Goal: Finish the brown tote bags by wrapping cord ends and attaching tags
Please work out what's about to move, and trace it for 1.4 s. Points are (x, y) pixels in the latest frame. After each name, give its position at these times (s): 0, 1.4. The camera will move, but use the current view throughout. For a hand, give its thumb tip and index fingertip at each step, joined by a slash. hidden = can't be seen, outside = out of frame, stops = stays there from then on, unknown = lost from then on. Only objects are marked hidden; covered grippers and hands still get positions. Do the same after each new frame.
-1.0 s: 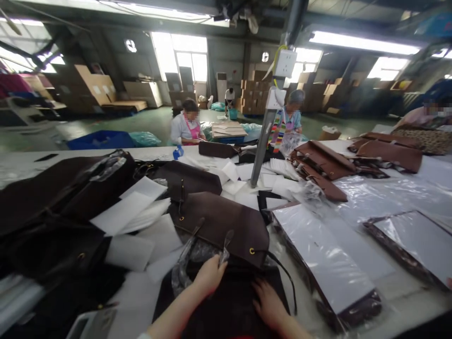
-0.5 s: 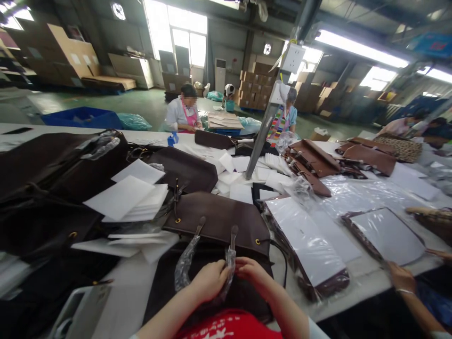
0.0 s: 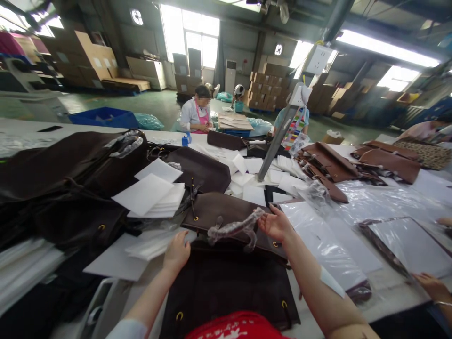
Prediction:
left hand: (186, 240)/(188, 231) (231, 230)/(225, 233)
right hand: (267, 209)/(257, 213) (257, 207)/(259, 203)

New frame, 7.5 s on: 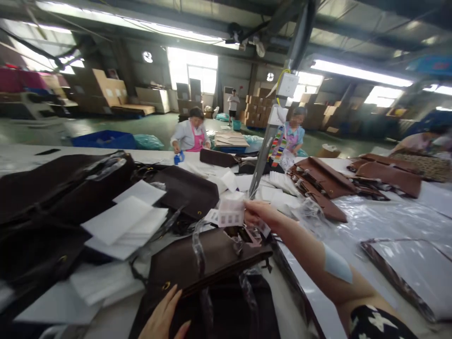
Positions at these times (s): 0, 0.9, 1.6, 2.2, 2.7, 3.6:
bunch of hang tags with strings: (229, 212) outside hidden hidden outside outside
left hand: (179, 317)/(181, 291) outside unknown
right hand: (244, 203)/(249, 215) outside outside outside outside outside

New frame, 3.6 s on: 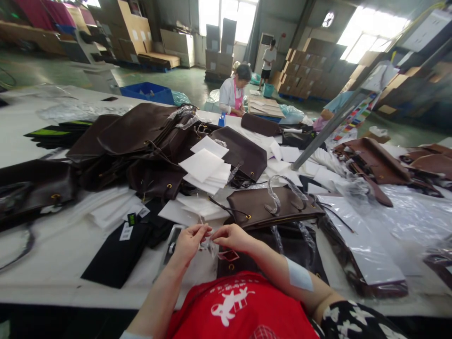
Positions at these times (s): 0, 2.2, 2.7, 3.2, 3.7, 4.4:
bunch of hang tags with strings: (208, 246) (208, 235) (233, 251) (238, 253) (229, 251) (242, 240)
dark red hang tag: (227, 254) (271, 276) (275, 274) (274, 268) (277, 250) (265, 271)
left hand: (209, 225)/(211, 229) (210, 220)/(211, 227) (228, 228)/(231, 230) (229, 224)/(236, 233) (227, 231)/(221, 222) (279, 255)/(272, 263)
right hand: (213, 242)/(211, 241) (251, 254)/(249, 257) (257, 248)/(254, 254) (261, 246)/(259, 251) (275, 231)/(271, 234) (283, 259)/(275, 256)

